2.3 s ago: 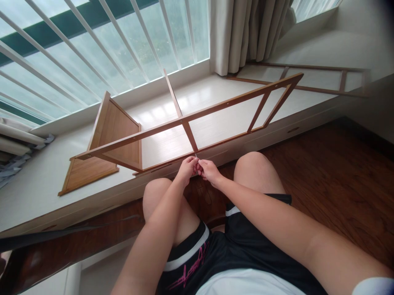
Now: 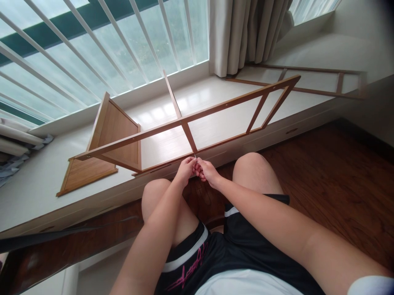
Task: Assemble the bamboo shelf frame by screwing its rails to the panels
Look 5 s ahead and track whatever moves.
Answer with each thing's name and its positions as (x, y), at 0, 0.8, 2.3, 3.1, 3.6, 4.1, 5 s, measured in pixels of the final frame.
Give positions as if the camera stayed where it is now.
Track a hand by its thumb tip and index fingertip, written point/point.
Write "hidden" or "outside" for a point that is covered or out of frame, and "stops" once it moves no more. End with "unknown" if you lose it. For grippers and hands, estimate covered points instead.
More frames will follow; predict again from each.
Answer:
small metal hex key: (196, 159) (196, 159) (196, 159) (195, 159) (195, 159) (198, 162) (201, 172)
left hand: (198, 159)/(197, 162) (198, 160)/(197, 162) (198, 159)/(197, 163) (198, 159)/(197, 162) (197, 162)/(197, 165) (199, 163)/(199, 168) (194, 143)/(191, 143)

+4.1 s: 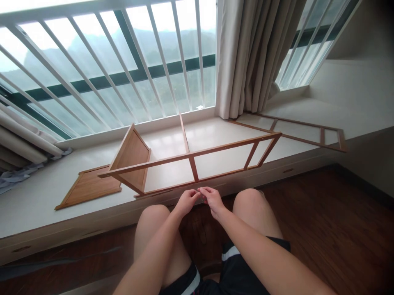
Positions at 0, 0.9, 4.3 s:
bamboo side frame with two attached panels: (193, 165) (193, 162) (183, 160)
small metal hex key: (199, 191) (201, 202) hidden
left hand: (200, 193)/(200, 197) (197, 173)/(195, 172) (123, 230)/(122, 221)

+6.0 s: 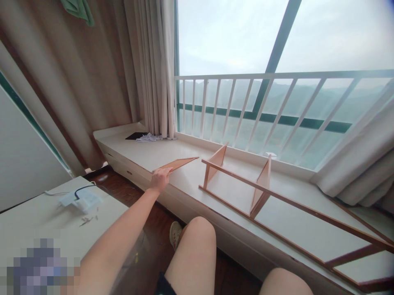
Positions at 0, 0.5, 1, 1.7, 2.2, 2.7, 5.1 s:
bamboo side frame with two attached panels: (261, 202) (261, 202) (261, 202) (261, 202) (261, 202) (261, 202) (222, 184)
bamboo shelf panel: (177, 164) (151, 153) (166, 178) (256, 289) (264, 291) (261, 282) outside
left hand: (171, 173)/(173, 169) (131, 150)/(129, 150) (123, 204)/(123, 200) (211, 262)/(216, 255) (224, 271)/(226, 265) (225, 258)/(224, 255) (229, 192)/(224, 190)

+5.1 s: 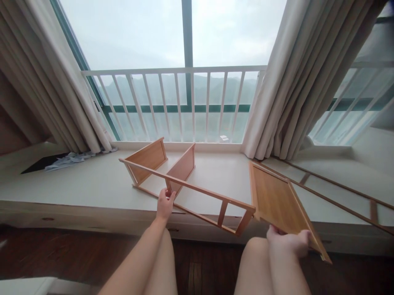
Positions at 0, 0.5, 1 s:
bamboo side frame with two attached panels: (169, 186) (168, 187) (159, 185)
bamboo shelf panel: (280, 203) (260, 190) hidden
left hand: (175, 192)/(172, 191) (172, 193)/(172, 194) (165, 191)/(164, 193)
right hand: (312, 225)/(301, 217) (277, 207)/(266, 198) unknown

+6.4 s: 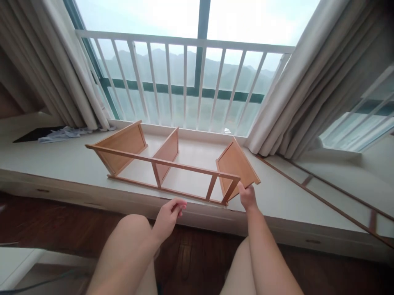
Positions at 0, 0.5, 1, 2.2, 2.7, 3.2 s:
bamboo shelf panel: (237, 169) (229, 159) (215, 156) (216, 158) stops
left hand: (182, 205)/(186, 206) (201, 172)/(203, 173) (214, 171)/(215, 163) unknown
right hand: (238, 181)/(236, 180) (227, 172)/(226, 174) (215, 173)/(217, 160) (217, 174)/(216, 170) (217, 175)/(216, 175) (222, 170)/(223, 176)

